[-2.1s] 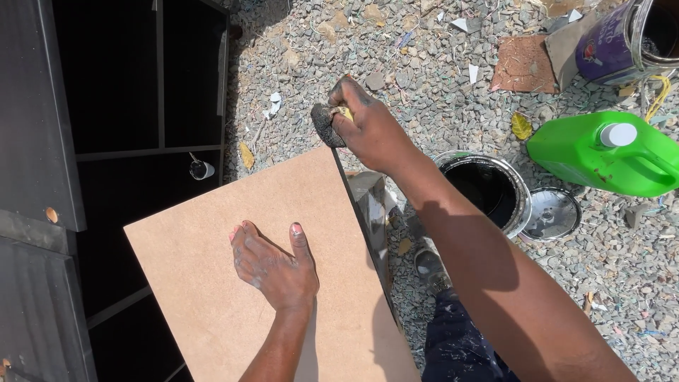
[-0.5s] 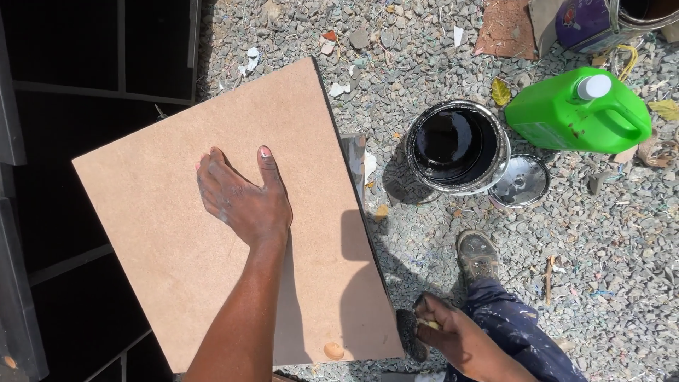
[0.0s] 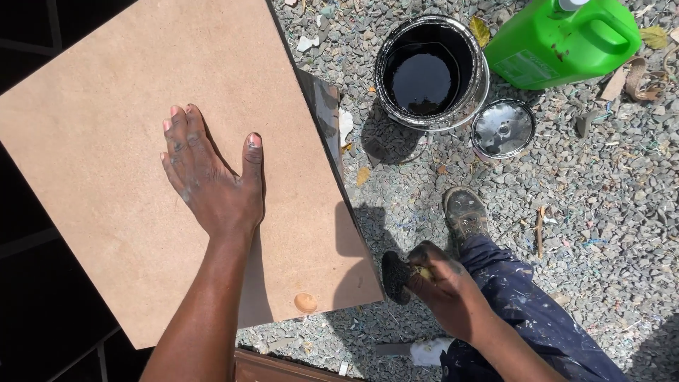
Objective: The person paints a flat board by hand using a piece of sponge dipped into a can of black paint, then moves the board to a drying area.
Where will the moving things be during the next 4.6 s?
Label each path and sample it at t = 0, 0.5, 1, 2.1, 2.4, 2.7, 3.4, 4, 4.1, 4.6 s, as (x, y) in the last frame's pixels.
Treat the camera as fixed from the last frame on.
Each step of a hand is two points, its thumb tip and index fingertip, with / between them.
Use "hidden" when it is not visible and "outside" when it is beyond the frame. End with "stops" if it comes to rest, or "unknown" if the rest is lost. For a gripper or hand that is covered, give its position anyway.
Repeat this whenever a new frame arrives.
square tan fibreboard panel: (196, 170) (199, 167) (202, 166) (210, 168) (214, 162) (203, 168) (178, 167) (172, 159) (174, 157) (180, 157)
black paint-soaked sponge: (399, 277) (385, 274) (404, 310) (369, 232) (391, 291) (339, 155) outside outside outside (336, 120)
right hand: (406, 276)/(402, 269) (386, 265)/(386, 267) (411, 312)/(405, 295) (371, 227)/(366, 213) (401, 278)/(400, 265) (344, 144)/(343, 145) outside outside (287, 4)/outside (340, 111)/(312, 106)

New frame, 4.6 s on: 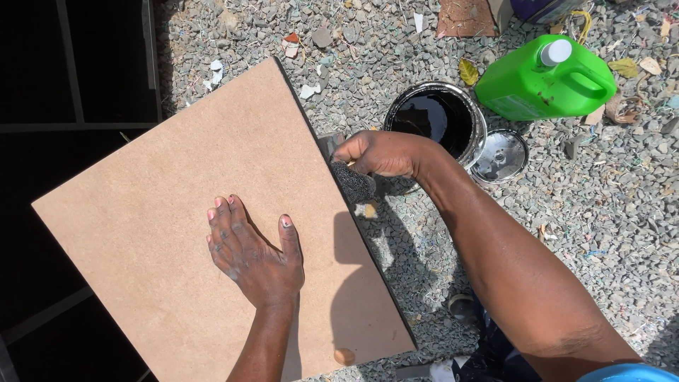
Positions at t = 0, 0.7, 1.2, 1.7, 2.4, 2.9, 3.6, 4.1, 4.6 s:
square tan fibreboard panel: (228, 244) (238, 252) (222, 245) (185, 252) (191, 265) (200, 275) (201, 272) (195, 266) (181, 263)
black paint-soaked sponge: (353, 184) (423, 338) (379, 244) (331, 116) (333, 208) (447, 366) (413, 289) (339, 136) (181, 54)
right hand: (356, 176)/(331, 173) (428, 332)/(413, 332) (377, 242)/(364, 238) (318, 106)/(306, 103) (337, 212)/(352, 208) (449, 375)/(449, 339) (418, 291)/(418, 258) (359, 132)/(342, 129) (177, 33)/(194, 28)

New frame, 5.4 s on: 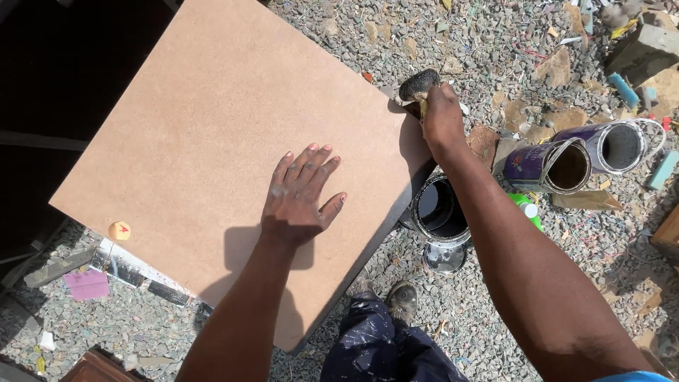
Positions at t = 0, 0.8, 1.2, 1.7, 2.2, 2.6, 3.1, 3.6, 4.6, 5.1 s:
square tan fibreboard panel: (242, 175) (274, 189) (274, 195) (282, 184) (282, 180) (283, 177) (285, 173) (293, 173) (322, 190) (307, 195)
black paint-soaked sponge: (419, 87) (491, 235) (455, 228) (429, 200) (429, 214) (421, 213) (419, 213) (425, 215) (428, 270) (411, 297)
left hand: (346, 197)/(336, 162) (439, 245)/(415, 246) (433, 201)/(414, 202) (435, 207)/(413, 208) (437, 206)/(411, 212) (435, 208)/(412, 213) (432, 212)/(414, 212) (445, 205)/(416, 210) (444, 179)/(430, 197) (345, 168)/(309, 147)
right hand: (431, 97)/(428, 95) (494, 241)/(502, 237) (454, 227)/(459, 229) (434, 207)/(433, 210) (436, 207)/(432, 211) (428, 204)/(427, 210) (427, 206)/(421, 210) (429, 213)/(426, 215) (444, 273)/(429, 249) (417, 288)/(411, 289)

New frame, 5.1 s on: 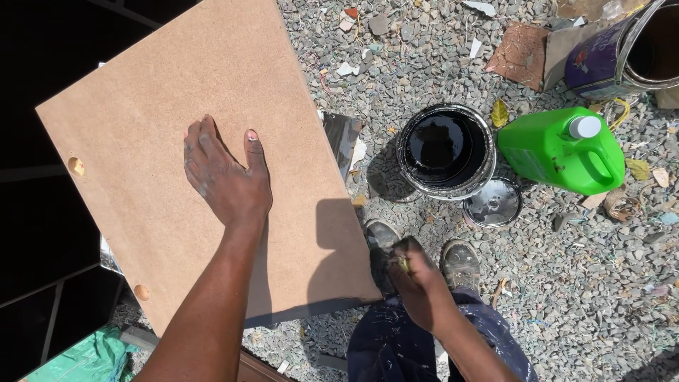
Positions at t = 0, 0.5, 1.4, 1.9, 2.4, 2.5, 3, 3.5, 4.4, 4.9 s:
square tan fibreboard panel: (212, 175) (221, 165) (227, 167) (233, 156) (238, 159) (235, 157) (226, 181) (243, 223) (239, 214) (240, 216)
black paint-soaked sponge: (388, 267) (420, 308) (360, 214) (412, 292) (383, 265) (402, 301) (384, 187) (384, 229) (377, 233) (376, 268)
left hand: (248, 135)/(207, 119) (247, 131)/(209, 119) (250, 131)/(212, 120) (254, 129)/(215, 119) (257, 129)/(220, 118) (255, 128)/(218, 117) (261, 136)/(219, 125) (289, 148)/(248, 132) (297, 130)/(232, 109) (300, 131)/(237, 110)
right hand: (390, 257)/(394, 257) (418, 308)/(423, 307) (371, 207)/(367, 205) (412, 290)/(411, 265) (383, 253)/(374, 253) (404, 281)/(394, 279) (390, 190)/(369, 195) (395, 232)/(379, 217) (381, 222)/(381, 228) (383, 254)/(384, 254)

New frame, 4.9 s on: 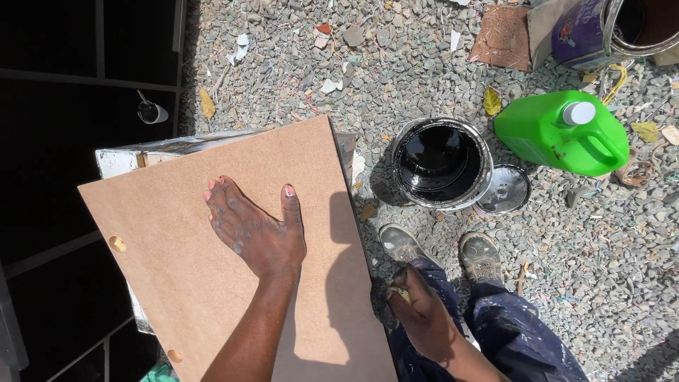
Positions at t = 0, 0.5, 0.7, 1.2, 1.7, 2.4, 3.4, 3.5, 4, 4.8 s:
square tan fibreboard panel: (246, 281) (248, 278) (244, 282) (247, 282) (247, 284) (246, 275) (247, 264) (239, 251) (238, 254) (240, 258)
black paint-soaked sponge: (386, 299) (373, 234) (377, 273) (380, 279) (399, 264) (344, 149) (354, 160) (369, 202) (409, 354) (376, 284)
right hand: (391, 285)/(392, 282) (388, 271)/(387, 268) (383, 264)/(381, 257) (383, 268)/(376, 254) (406, 267)/(403, 238) (361, 177)/(366, 164) (350, 145)/(344, 141) (362, 197)/(349, 190) (406, 348)/(395, 353) (400, 282)/(377, 299)

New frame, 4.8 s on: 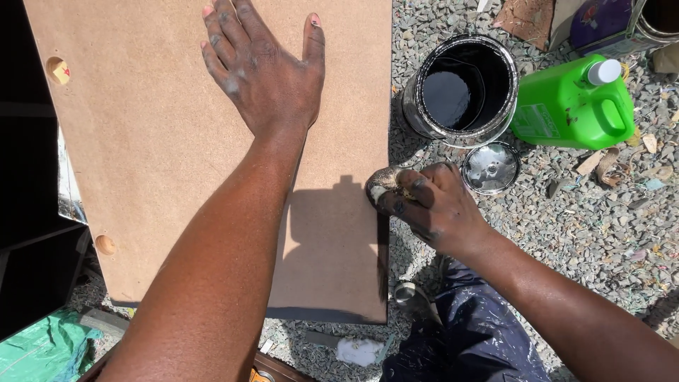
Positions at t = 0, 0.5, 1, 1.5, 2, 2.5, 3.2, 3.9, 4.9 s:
square tan fibreboard panel: (223, 138) (240, 172) (249, 179) (263, 170) (250, 158) (213, 97) (229, 162) (202, 155) (202, 155)
black paint-soaked sponge: (386, 189) outside outside outside outside outside (466, 133) (475, 95) (469, 83)
left hand: (313, 18)/outside (319, 22)/outside (320, 18)/outside (324, 17)/outside (323, 11)/outside (328, 26)/outside (416, 130)/(337, 41) (491, 166)/(479, 136) (484, 206)/(482, 186)
right hand: (411, 194)/(389, 200) outside outside outside outside outside (475, 147)/(460, 142) (480, 102)/(487, 98) (473, 86)/(473, 93)

